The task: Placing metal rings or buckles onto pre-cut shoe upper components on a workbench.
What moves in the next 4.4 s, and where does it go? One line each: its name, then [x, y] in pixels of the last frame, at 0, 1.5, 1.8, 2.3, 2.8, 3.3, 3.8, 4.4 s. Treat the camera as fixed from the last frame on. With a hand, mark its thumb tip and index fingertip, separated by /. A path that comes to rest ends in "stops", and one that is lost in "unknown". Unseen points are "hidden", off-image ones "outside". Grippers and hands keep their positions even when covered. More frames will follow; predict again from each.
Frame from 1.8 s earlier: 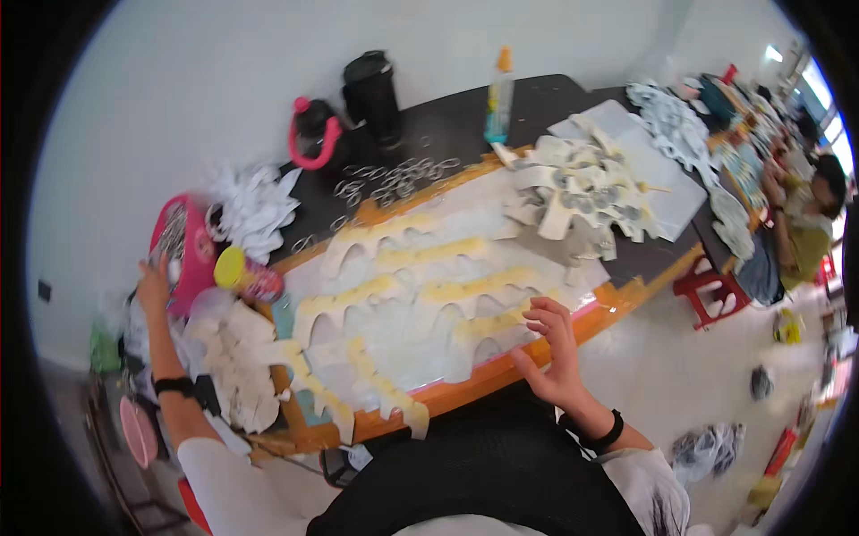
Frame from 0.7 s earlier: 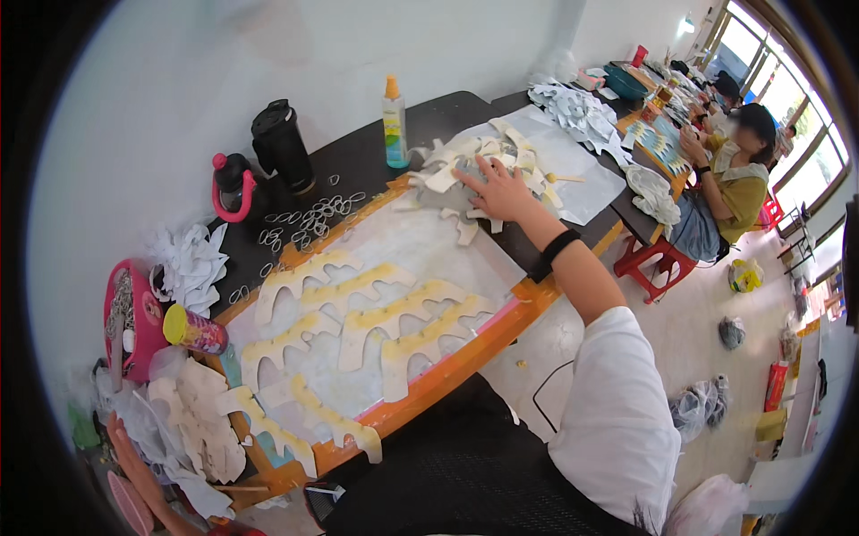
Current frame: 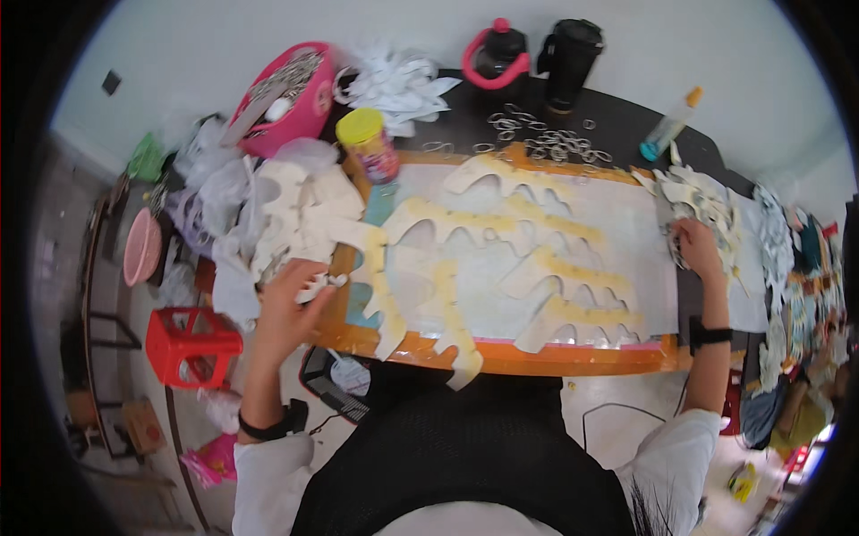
oval metal ring: hidden hidden hidden hidden hidden hidden [528, 175] [555, 236]
left hand: [329, 289]/[327, 265] [350, 291]/[343, 265] [350, 311]/[344, 292] [368, 313]/[365, 297] [372, 313]/[368, 297] [357, 301]/[358, 290] stops

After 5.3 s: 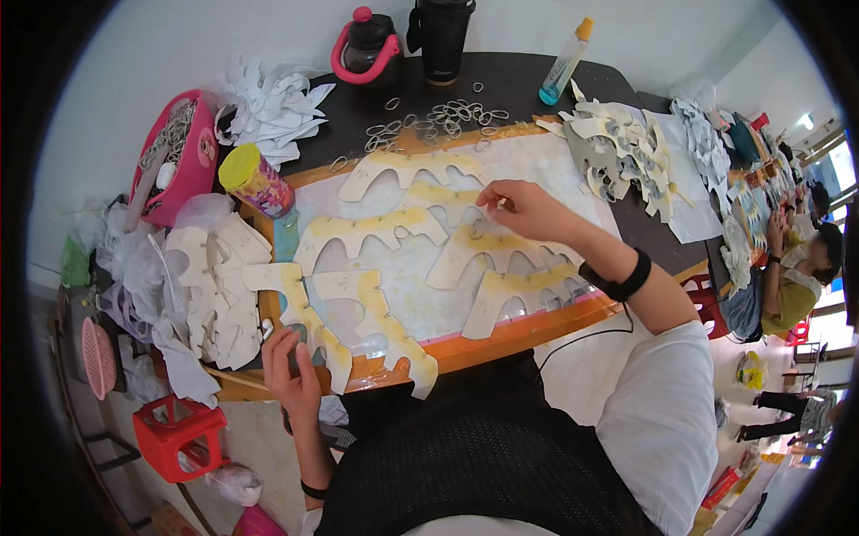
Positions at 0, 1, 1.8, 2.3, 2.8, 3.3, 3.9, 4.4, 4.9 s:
oval metal ring: [486, 210] [498, 210] [476, 231] stops
oval metal ring: hidden [513, 205] [499, 226] stops
oval metal ring: hidden hidden hidden hidden [298, 218] [323, 206] [389, 280] stops
right hand: [497, 213]/[488, 203] [507, 214]/[496, 202] [507, 227]/[507, 221] [496, 210]/[499, 204] [322, 214]/[318, 213] [347, 201]/[340, 195] [415, 269]/[412, 262] [414, 251]/[419, 247] [367, 155]/[359, 155]

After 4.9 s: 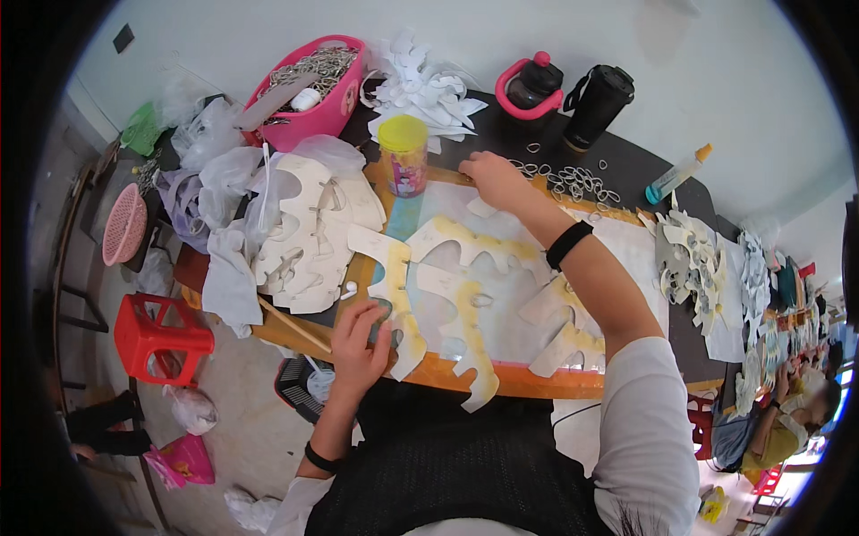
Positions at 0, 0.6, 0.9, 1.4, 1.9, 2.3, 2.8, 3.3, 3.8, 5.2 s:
oval metal ring: [467, 169] [489, 302] [477, 320] [481, 327] stops
oval metal ring: hidden hidden hidden hidden [509, 171] [516, 168] [469, 219] [462, 222] stops
oval metal ring: hidden hidden hidden hidden hidden hidden hidden [489, 178] [498, 178] [477, 231]
right hand: [481, 177]/[472, 172] [499, 294]/[503, 290] [489, 316]/[494, 314] [520, 244]/[523, 244] [515, 170]/[509, 162] [519, 160]/[515, 161] [473, 211]/[468, 208] [496, 182]/[488, 170] [514, 177]/[510, 172] [488, 224]/[486, 222]

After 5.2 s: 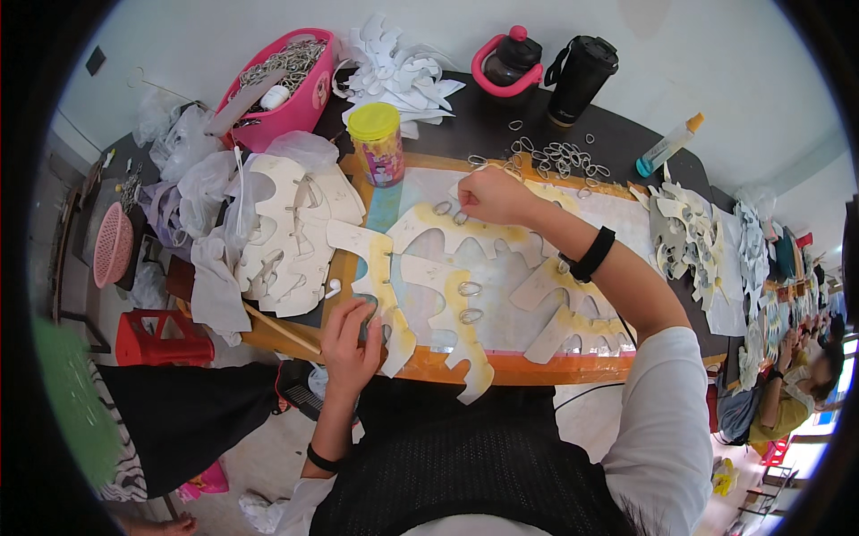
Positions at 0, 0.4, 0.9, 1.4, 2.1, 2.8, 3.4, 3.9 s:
oval metal ring: [476, 161] [476, 161] [474, 160] [439, 163] [390, 256] stops
right hand: [474, 207]/[473, 205] [492, 154]/[486, 150] [478, 151]/[475, 143] [448, 165]/[440, 161] [401, 249]/[396, 245] [441, 195]/[438, 197] [527, 144]/[527, 140] [506, 135]/[512, 129]

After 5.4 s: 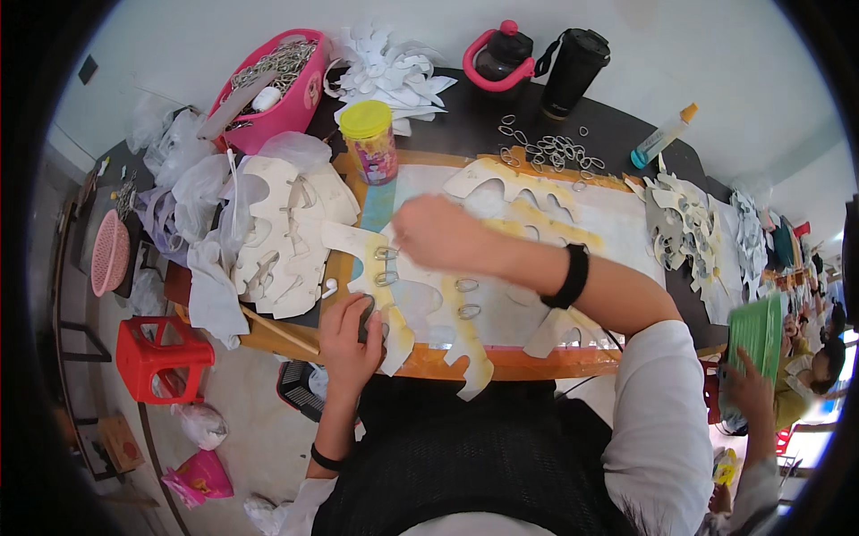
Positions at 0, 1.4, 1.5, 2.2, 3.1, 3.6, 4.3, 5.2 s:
oval metal ring: hidden [540, 175] [538, 180] [575, 172] [498, 161] stops
oval metal ring: hidden hidden hidden hidden hidden hidden [511, 156] [528, 132]
right hand: [410, 236]/[416, 231] [538, 172]/[540, 169] [538, 171]/[537, 166] [577, 181]/[576, 174] [504, 150]/[508, 148] [513, 148]/[512, 142] [519, 153]/[516, 148] [537, 123]/[531, 116]

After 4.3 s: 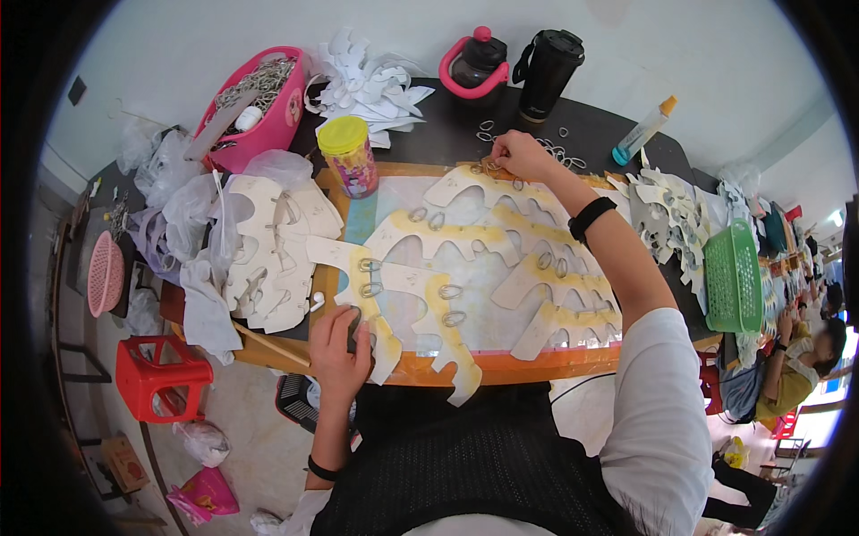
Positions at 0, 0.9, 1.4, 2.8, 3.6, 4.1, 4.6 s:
oval metal ring: [494, 161] [508, 136] [460, 206] [486, 191] [493, 178] stops
right hand: [502, 157]/[500, 153] [518, 127]/[512, 120] [472, 192]/[459, 180] [497, 178]/[491, 174] [501, 169]/[491, 167] [455, 243]/[449, 230] [536, 275]/[537, 269]

